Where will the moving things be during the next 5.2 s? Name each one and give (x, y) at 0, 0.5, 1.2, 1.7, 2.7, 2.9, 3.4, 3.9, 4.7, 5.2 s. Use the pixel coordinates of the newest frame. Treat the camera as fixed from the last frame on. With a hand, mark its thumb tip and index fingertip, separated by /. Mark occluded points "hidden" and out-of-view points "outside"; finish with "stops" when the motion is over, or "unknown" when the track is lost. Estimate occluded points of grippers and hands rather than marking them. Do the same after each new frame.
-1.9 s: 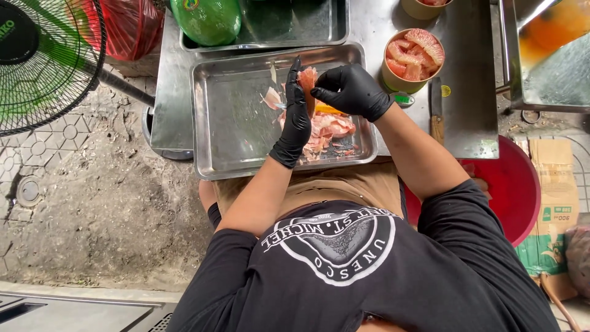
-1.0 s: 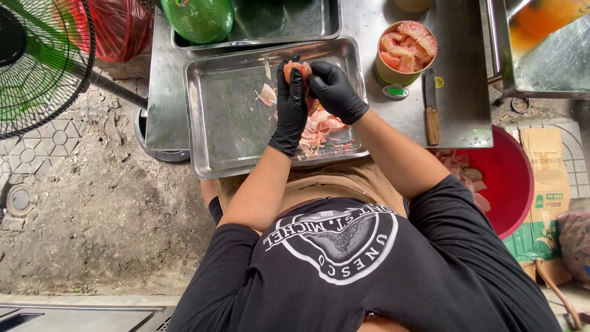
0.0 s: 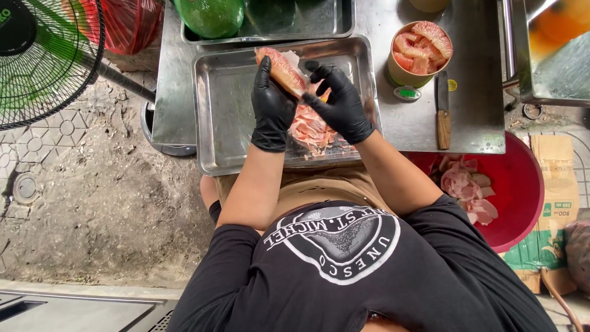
pink pomelo segment: (282, 73) (280, 81) (278, 77) (285, 92) (280, 95) (280, 97) (287, 90) (268, 83) (295, 87) (293, 89)
yellow-handled knife: (322, 96) (324, 97) (349, 115) (315, 97) (311, 94) (307, 86) (320, 78) (319, 95) (337, 122) (337, 122)
left hand: (261, 61)/(276, 51) (262, 73)/(278, 70) (263, 81)/(265, 75) (291, 98)/(268, 76) (292, 101)/(271, 84) (293, 102)/(273, 85) (274, 94)/(274, 73) (255, 91)/(263, 73) (306, 102)/(292, 70) (297, 106)/(278, 65)
right hand: (301, 99)/(306, 72) (332, 107)/(330, 95) (361, 123)/(355, 114) (318, 108)/(315, 81) (308, 101)/(307, 70) (310, 100)/(308, 73) (324, 96)/(321, 74) (323, 99)/(318, 81) (302, 97)/(297, 75) (296, 94)/(304, 63)

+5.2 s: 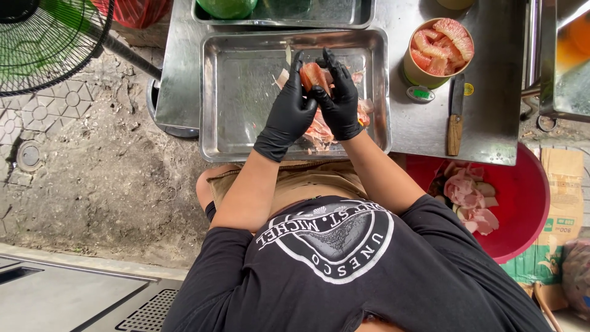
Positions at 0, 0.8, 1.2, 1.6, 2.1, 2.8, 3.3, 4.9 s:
pink pomelo segment: (312, 77) (318, 80) (318, 76) (312, 72) (315, 72) (308, 73) (259, 79) (275, 78)
peeled pomelo segment: hidden hidden (331, 78) (333, 67) (336, 64) (352, 44) (417, 17) hidden
left hand: (314, 95)/(299, 52) (320, 100)/(310, 57) (317, 91)/(316, 58) (322, 76)/(318, 59) (317, 76)/(317, 63) (303, 68)/(304, 58) (245, 71)/(251, 64) (263, 70)/(267, 61)
right hand: (314, 83)/(326, 51) (319, 80)/(319, 59) (336, 69)/(334, 54) (339, 61)/(336, 44) (325, 69)/(344, 46) (346, 47)/(344, 39) (411, 18)/(417, 10) unknown

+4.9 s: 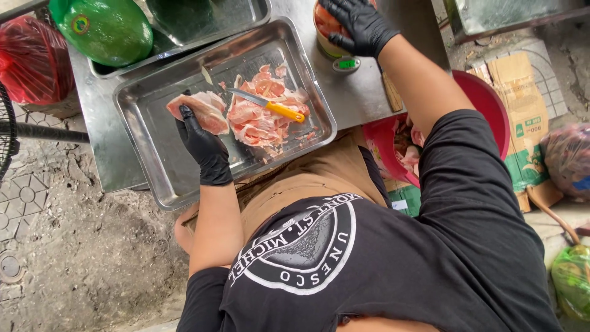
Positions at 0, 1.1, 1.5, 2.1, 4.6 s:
pink pomelo segment: (200, 112) (202, 112) (206, 114) (208, 116) (230, 102)
paper bowl full of pomelo: (337, 26) (337, 26) (337, 26) (342, 23) outside
left hand: (183, 110)/(185, 99) (187, 110)/(189, 98) (191, 112)/(192, 100) (194, 113)/(194, 102) (191, 106)/(221, 81)

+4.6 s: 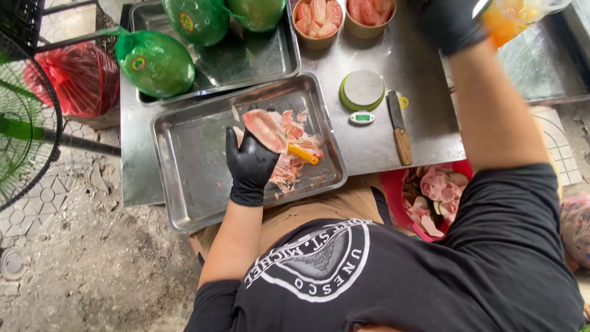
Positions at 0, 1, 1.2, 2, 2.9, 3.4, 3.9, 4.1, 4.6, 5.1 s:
pink pomelo segment: (265, 130) (251, 120) (257, 123) (211, 121) (257, 115) (248, 127) (257, 130) (266, 124) (241, 118) (245, 117)
left hand: (229, 129)/(259, 111) (238, 127)/(239, 104) (243, 125)/(244, 103) (199, 115)/(212, 106) (245, 113)/(250, 107) (243, 125)/(248, 128) (268, 131)/(260, 123) (264, 122)/(247, 105) (221, 112)/(228, 91) (231, 115)/(235, 92)

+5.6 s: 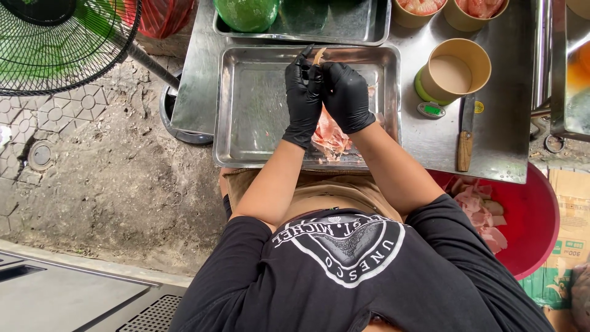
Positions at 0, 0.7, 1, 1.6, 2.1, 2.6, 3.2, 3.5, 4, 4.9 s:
pink pomelo segment: (318, 60) (320, 66) (317, 66) (331, 76) (332, 83) (343, 72) (330, 80) (330, 77) (347, 86) (347, 44)
left hand: (316, 67)/(311, 50) (312, 62)/(315, 55) (308, 59)/(317, 57) (324, 72)/(328, 68) (276, 43)/(288, 36) (288, 58)/(299, 52) (288, 62)/(297, 54) (297, 67)/(303, 59) (276, 66)/(290, 62) (335, 52)/(342, 44)
right hand: (321, 78)/(323, 70) (327, 72)/(325, 69) (323, 76)/(319, 72) (335, 72)/(334, 81) (342, 69)/(339, 76) (357, 54)/(348, 63) (344, 66)/(336, 74) (339, 65)/(331, 73) (363, 67)/(355, 72) (350, 53)/(359, 36)

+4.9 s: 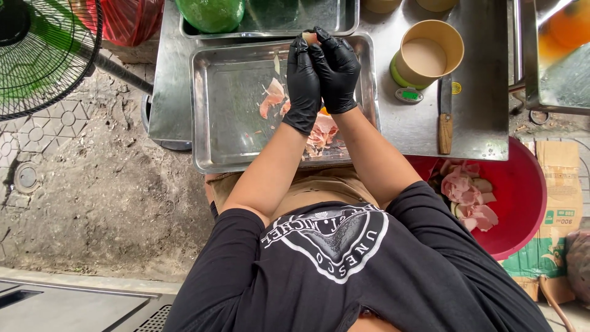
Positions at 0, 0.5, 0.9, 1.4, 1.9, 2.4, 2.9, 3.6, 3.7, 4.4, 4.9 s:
pink pomelo segment: (310, 40) (331, 45) (430, 32) (420, 49) (428, 51) (440, 48) stops
yellow-handled knife: (324, 112) (324, 112) (324, 112) (324, 112) (324, 112) (325, 108) (361, 58) (333, 65) stops
pile of pomelo membrane scraps: (318, 127) (318, 127) (318, 127) (318, 127) (318, 127) (318, 127) (337, 106) (333, 107) (327, 106) (395, 57) (542, 175)
left hand: (301, 48)/(308, 39) (321, 41)/(325, 29) (296, 57)/(304, 47) (302, 71)/(314, 63) (286, 72)/(295, 63) (293, 119)/(262, 73) (336, 133)/(312, 81) (323, 108)/(318, 90) (315, 98)/(308, 85) (330, 144)/(324, 93) (317, 154)/(340, 138)
right hand: (314, 48)/(319, 30) (339, 37)/(340, 30) (428, 18)/(428, 19) (417, 34)/(425, 37) (437, 48)/(437, 48) (338, 134)/(332, 105) (374, 72)/(362, 61) (323, 138)/(319, 86) (325, 136)/(316, 91) (384, 64)/(395, 47) (466, 160)/(498, 140)

